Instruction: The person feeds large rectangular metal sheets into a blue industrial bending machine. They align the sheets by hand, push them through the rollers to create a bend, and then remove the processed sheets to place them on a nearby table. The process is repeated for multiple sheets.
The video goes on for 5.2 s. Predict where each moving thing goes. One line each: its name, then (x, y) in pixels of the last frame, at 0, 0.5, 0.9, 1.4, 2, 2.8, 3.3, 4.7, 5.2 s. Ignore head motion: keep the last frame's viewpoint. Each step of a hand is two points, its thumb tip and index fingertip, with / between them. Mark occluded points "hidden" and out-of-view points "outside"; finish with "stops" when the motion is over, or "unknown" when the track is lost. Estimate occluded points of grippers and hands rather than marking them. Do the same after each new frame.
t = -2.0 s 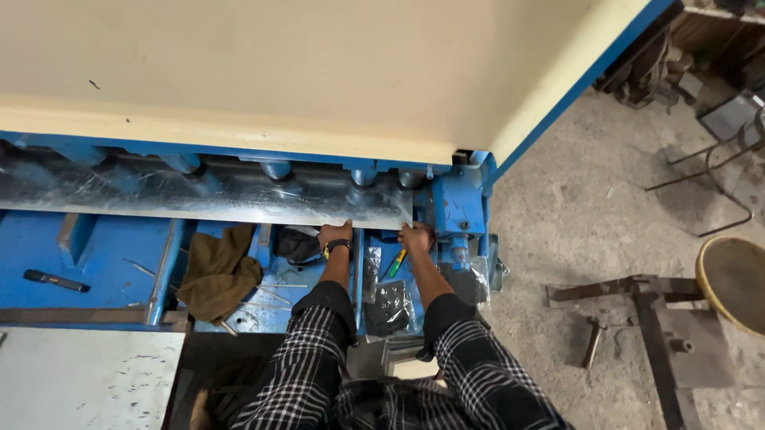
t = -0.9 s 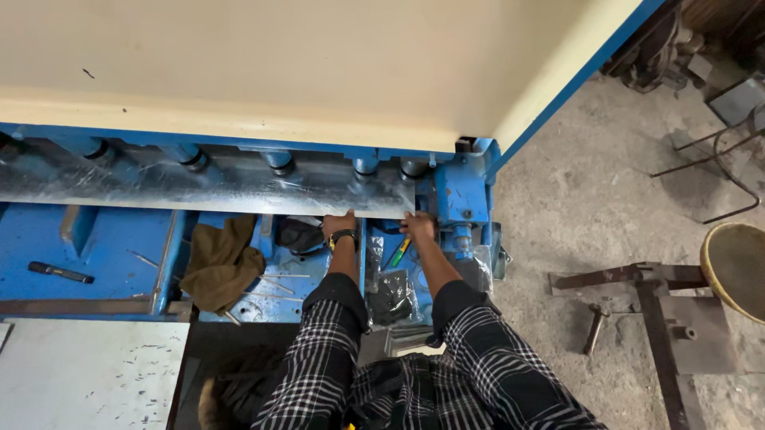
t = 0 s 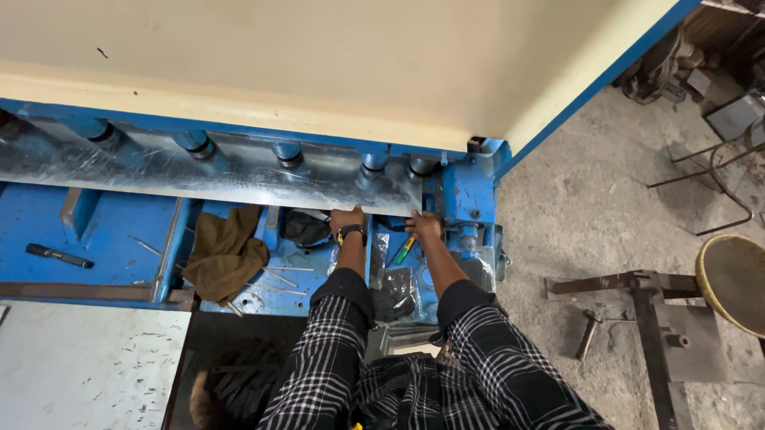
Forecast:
narrow galvanized metal strip: (210, 172) (194, 184) (126, 204) (158, 235) (205, 286) (197, 355) (188, 378) outside outside
small orange hand tool: hidden hidden hidden hidden (385, 336) (403, 368) outside hidden hidden
left hand: (360, 205)/(343, 215) (361, 216)/(341, 222) (365, 290)/(356, 295) (371, 308)/(370, 314) (369, 305)/(378, 306) (378, 346)/(382, 358) outside outside outside
right hand: (410, 205)/(417, 207) (409, 212)/(412, 213) (412, 218)/(409, 224) (411, 242)/(408, 246) (409, 299)/(406, 301) (438, 337)/(422, 319) (377, 354)/(361, 340) outside outside

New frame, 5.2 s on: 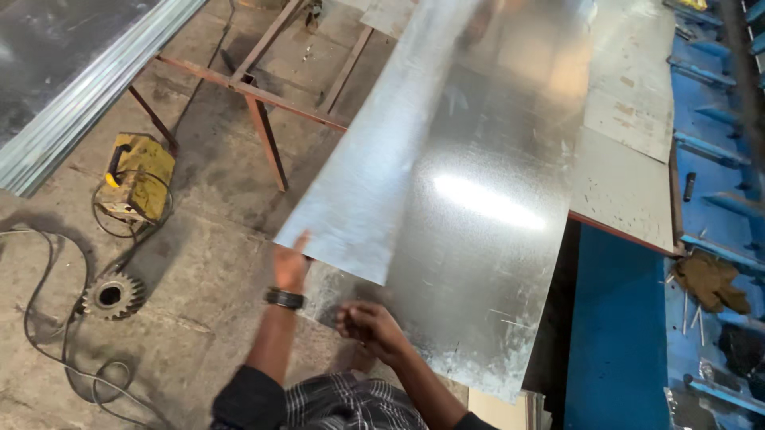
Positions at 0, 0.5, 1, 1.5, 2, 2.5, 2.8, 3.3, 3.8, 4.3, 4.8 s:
narrow galvanized metal strip: (385, 125) (286, 90) (258, 87) (266, 92) (265, 68) stops
wide galvanized metal sheet: (496, 167) (496, 167) (496, 167) (496, 167) (496, 167) (496, 167) (461, 163) (460, 154) (455, 159) (460, 170) (456, 174)
small orange hand tool: hidden hidden hidden (151, 247) (170, 201) hidden hidden hidden (253, 304) hidden hidden
left hand: (308, 233)/(307, 227) (171, 201)/(166, 192) (161, 208)/(167, 210) (158, 225)/(146, 247) (214, 187)/(193, 177) (321, 271)/(307, 265) (315, 272)/(304, 278) (305, 277)/(290, 274) (303, 279)/(289, 275) (315, 274)/(315, 281) (309, 266)/(327, 278)
right hand: (353, 311)/(344, 309) (407, 278)/(401, 275) (349, 275)/(345, 273) (365, 287)/(365, 286) (357, 300)/(355, 299) (409, 343)/(411, 342) (435, 358)/(426, 360) (432, 362)/(427, 358) (444, 361)/(432, 362) (461, 366)/(444, 366) (462, 371)/(447, 365)

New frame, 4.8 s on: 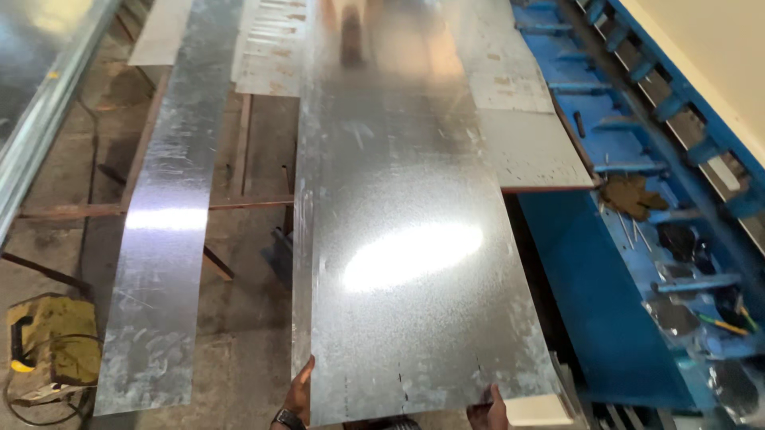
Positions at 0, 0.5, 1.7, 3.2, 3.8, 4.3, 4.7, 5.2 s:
wide galvanized metal sheet: (409, 197) (422, 209) (512, 188) (588, 169) (608, 154) (609, 158) (620, 159) (614, 180)
left hand: (313, 354)/(336, 354) (313, 354)/(337, 351) (450, 288)/(443, 291) (567, 274)/(545, 286) (601, 266)/(596, 275) (613, 265)/(619, 276) (584, 274)/(580, 284) (592, 246)/(572, 256)
right hand: (497, 374)/(480, 374) (517, 373)/(505, 366) (643, 297)/(628, 310) (637, 311)/(628, 310) (633, 320)/(624, 322) (631, 304)/(627, 313) (631, 306)/(630, 309) (618, 331)/(615, 339)

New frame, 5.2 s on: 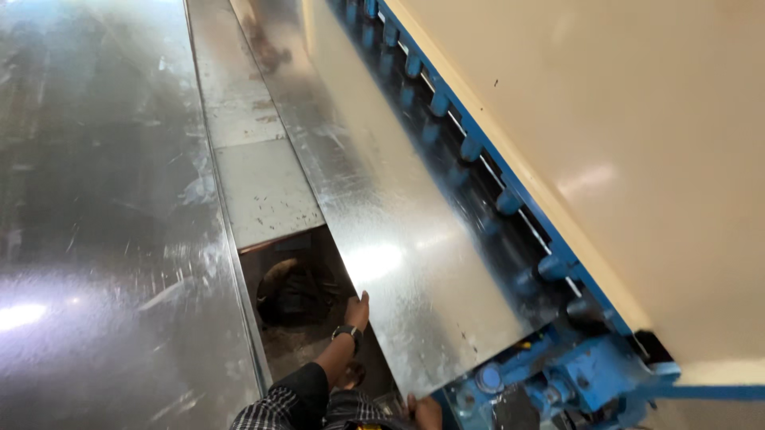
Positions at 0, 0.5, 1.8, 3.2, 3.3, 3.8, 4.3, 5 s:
wide galvanized metal sheet: (388, 197) (382, 172) (407, 165) (420, 172) (420, 172) (418, 169) (420, 170) (425, 174)
left hand: (368, 285)/(360, 295) (381, 262)/(362, 276) (392, 258)/(388, 260) (438, 272)/(429, 271) stops
right hand: (409, 376)/(405, 388) (416, 348)/(414, 359) (430, 340)/(443, 315) (466, 334)/(477, 313) stops

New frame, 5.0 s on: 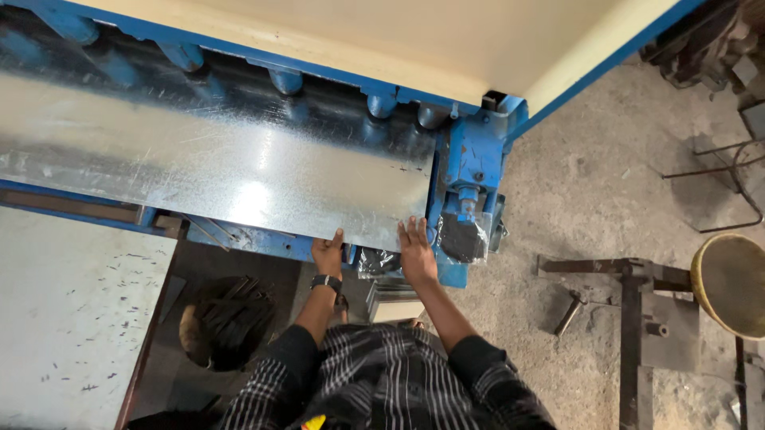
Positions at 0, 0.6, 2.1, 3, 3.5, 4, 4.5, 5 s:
wide galvanized metal sheet: (221, 161) (253, 159) (253, 143) (188, 154) (199, 147) (190, 158) (187, 156) (188, 163)
small orange hand tool: hidden (263, 226) (243, 204) (256, 215) (257, 217) (256, 244) (309, 261) (303, 270)
left hand: (341, 226)/(332, 236) (313, 220)/(295, 207) (301, 228)/(279, 199) (307, 212)/(289, 192) (307, 215)/(288, 193) (309, 244)/(286, 224) (357, 260)/(342, 238) (355, 265)/(341, 240)

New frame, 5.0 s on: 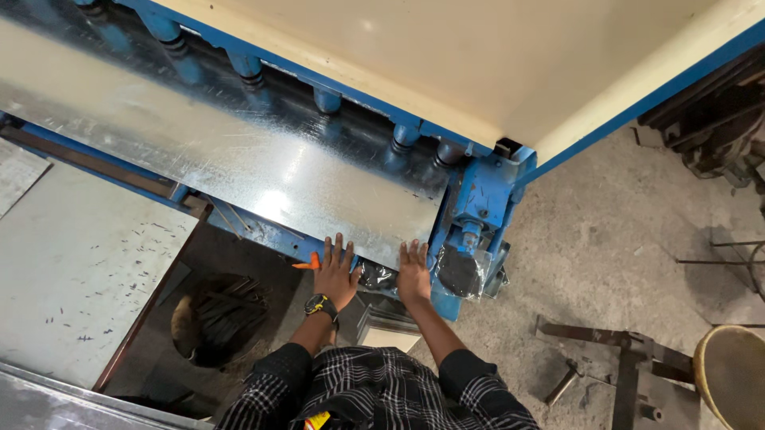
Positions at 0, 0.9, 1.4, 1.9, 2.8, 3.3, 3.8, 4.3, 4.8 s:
wide galvanized metal sheet: (233, 149) (241, 149) (240, 143) (244, 146) (250, 134) (246, 119) (244, 108) (258, 106) (270, 103)
small orange hand tool: (311, 263) (309, 261) (305, 248) (306, 235) (306, 205) (313, 183) hidden hidden hidden
left hand: (359, 267)/(350, 243) (357, 266)/(349, 241) (354, 262)/(350, 236) (349, 251)/(351, 234) (334, 220)/(343, 211) (344, 197)/(349, 186) (346, 181)/(320, 169) (362, 175)/(347, 176) (369, 165)/(355, 169)
right hand: (410, 268)/(404, 243) (411, 264)/(403, 240) (410, 261)/(404, 235) (406, 267)/(405, 238) (415, 252)/(415, 239) (424, 224)/(443, 222) (401, 192)/(396, 191) (392, 182)/(383, 182) (395, 179)/(381, 182)

